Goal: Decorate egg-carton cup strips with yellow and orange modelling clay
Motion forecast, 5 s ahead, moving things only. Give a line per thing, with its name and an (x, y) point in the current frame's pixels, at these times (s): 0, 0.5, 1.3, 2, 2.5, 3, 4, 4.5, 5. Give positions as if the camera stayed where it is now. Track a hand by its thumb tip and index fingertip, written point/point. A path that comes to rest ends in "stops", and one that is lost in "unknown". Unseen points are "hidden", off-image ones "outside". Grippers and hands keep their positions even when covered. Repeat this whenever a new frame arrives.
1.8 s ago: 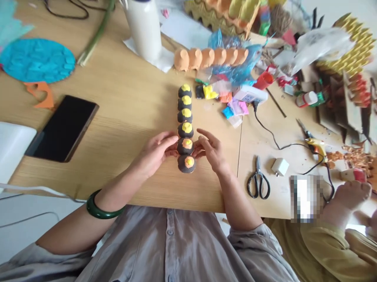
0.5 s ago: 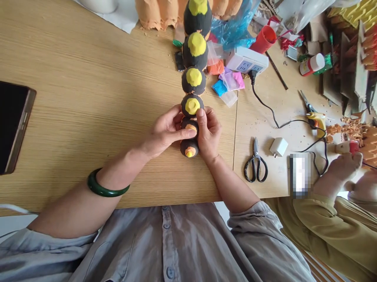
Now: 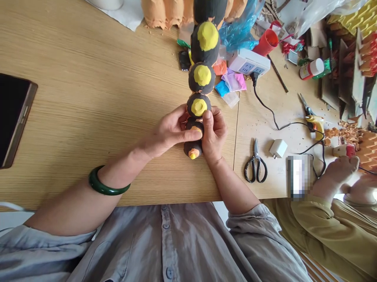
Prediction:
black egg-carton strip with yellow clay tips: (201, 88) (195, 91) (198, 89) (204, 90) (204, 94) (201, 96) stops
left hand: (205, 140)/(203, 113) (199, 133)/(200, 117) (207, 135)/(201, 115) (207, 142)/(205, 117) (204, 138)/(203, 120) (201, 139)/(199, 123) (205, 135)/(201, 119) (209, 140)/(201, 120) (210, 141)/(201, 117)
right hand: (206, 110)/(198, 116) (199, 109)/(196, 115) (207, 107)/(198, 115) (214, 110)/(201, 119) (210, 113)/(201, 121) (204, 112)/(197, 120) (207, 107)/(200, 121) (204, 105)/(198, 118) (212, 104)/(200, 118)

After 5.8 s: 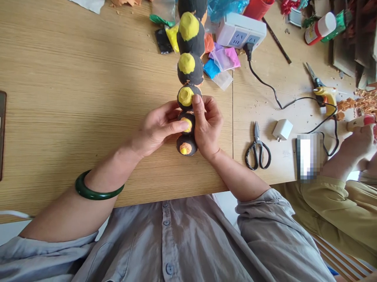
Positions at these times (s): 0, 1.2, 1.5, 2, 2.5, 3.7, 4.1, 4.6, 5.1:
black egg-carton strip with yellow clay tips: (190, 79) (188, 82) (188, 82) (189, 82) (188, 81) (189, 76) (190, 74) (184, 81) (182, 79)
left hand: (199, 125)/(194, 110) (195, 127)/(195, 105) (195, 129)/(194, 102) (198, 137)/(198, 99) (199, 136)/(194, 99) (201, 132)/(194, 100) (199, 126)/(195, 101) (194, 120)/(187, 108) (196, 123)/(188, 110)
right hand: (187, 90)/(189, 106) (187, 90)/(188, 107) (192, 88)/(189, 106) (192, 89)/(191, 108) (196, 86)/(190, 106) (195, 90)/(193, 108) (198, 92)/(194, 108) (194, 88)/(191, 107) (195, 86)/(189, 105)

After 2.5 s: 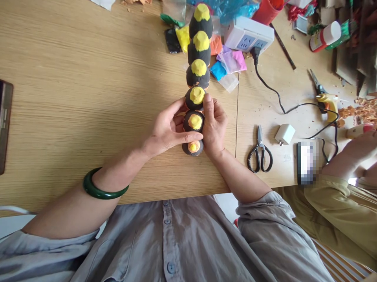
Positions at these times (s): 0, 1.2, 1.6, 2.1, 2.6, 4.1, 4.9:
left hand: (205, 137)/(201, 100) (208, 134)/(202, 101) (208, 128)/(202, 102) (202, 121)/(194, 109) (205, 124)/(195, 110) (200, 126)/(194, 110) (204, 123)/(195, 110)

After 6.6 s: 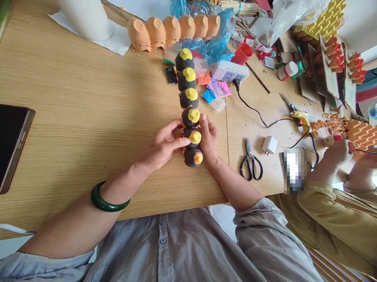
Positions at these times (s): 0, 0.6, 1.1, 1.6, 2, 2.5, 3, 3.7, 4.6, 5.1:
left hand: (196, 144)/(193, 126) (194, 137)/(191, 126) (197, 143)/(195, 122) (199, 143)/(194, 121) (198, 142)/(196, 123) (196, 140)/(193, 124) (193, 141)/(196, 123) (193, 142)/(196, 125) (185, 139)/(193, 127) (191, 144)/(194, 126)
right hand: (200, 112)/(192, 122) (202, 116)/(197, 127) (197, 114)/(196, 126) (202, 119)/(198, 126) (201, 116)/(197, 124) (200, 119)/(197, 128) (203, 115)/(196, 126) (202, 122)/(196, 127) (198, 122)/(194, 128) (194, 125)/(192, 130)

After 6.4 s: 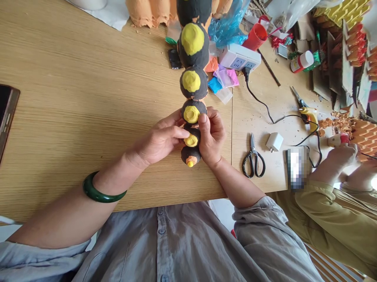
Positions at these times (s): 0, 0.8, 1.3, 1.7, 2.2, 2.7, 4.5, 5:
left hand: (191, 134)/(199, 117) (195, 134)/(195, 119) (199, 141)/(201, 116) (198, 142)/(204, 114) (199, 138)/(202, 114) (198, 138)/(203, 115) (210, 137)/(216, 112) unknown
right hand: (200, 114)/(196, 121) (199, 114)/(193, 120) (200, 107)/(196, 120) (200, 107)/(196, 117) (203, 110)/(197, 119) (199, 109)/(200, 122) (207, 101)/(196, 109) unknown

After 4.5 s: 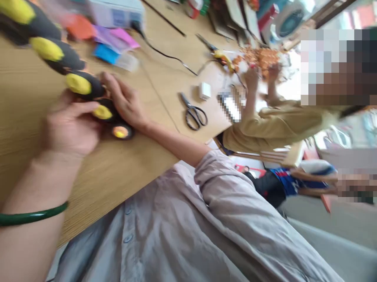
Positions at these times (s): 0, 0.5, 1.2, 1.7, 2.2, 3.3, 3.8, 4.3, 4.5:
black egg-carton strip with yellow clay tips: (72, 70) (57, 69) (32, 67) (30, 58) (24, 59) (35, 57) (40, 54) (45, 56) (46, 58)

